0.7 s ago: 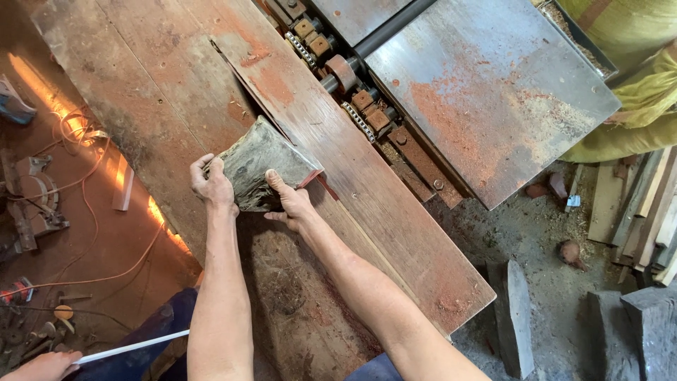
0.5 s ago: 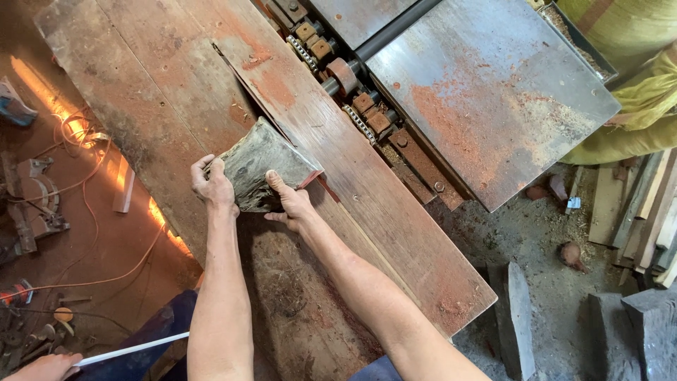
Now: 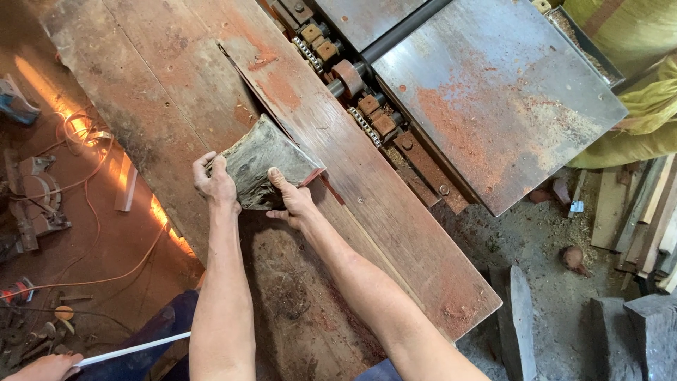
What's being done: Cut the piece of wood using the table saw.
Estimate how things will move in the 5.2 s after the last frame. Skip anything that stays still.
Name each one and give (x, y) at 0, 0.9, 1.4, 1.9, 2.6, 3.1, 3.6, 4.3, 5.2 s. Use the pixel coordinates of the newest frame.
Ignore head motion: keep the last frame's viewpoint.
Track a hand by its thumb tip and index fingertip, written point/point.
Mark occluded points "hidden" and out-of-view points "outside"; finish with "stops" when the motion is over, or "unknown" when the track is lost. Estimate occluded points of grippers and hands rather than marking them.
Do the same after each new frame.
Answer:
gray weathered wood block: (268, 165) (259, 154) (251, 147) (250, 143) (248, 139) (242, 135) (261, 183) (451, 249) (433, 262)
left hand: (222, 156)/(216, 153) (215, 147)/(208, 144) (213, 139)/(208, 135) (211, 136)/(208, 132) (208, 132)/(206, 127) (204, 126)/(202, 122) (220, 172)/(220, 169) (451, 294)/(411, 272) (456, 296)/(418, 305)
right hand: (261, 162)/(287, 186) (253, 152)/(280, 177) (247, 145)/(274, 171) (242, 139)/(269, 164) (238, 133)/(265, 160) (234, 129)/(261, 156) (248, 192)/(274, 208) (468, 252)/(459, 243) (346, 114)/(338, 120)

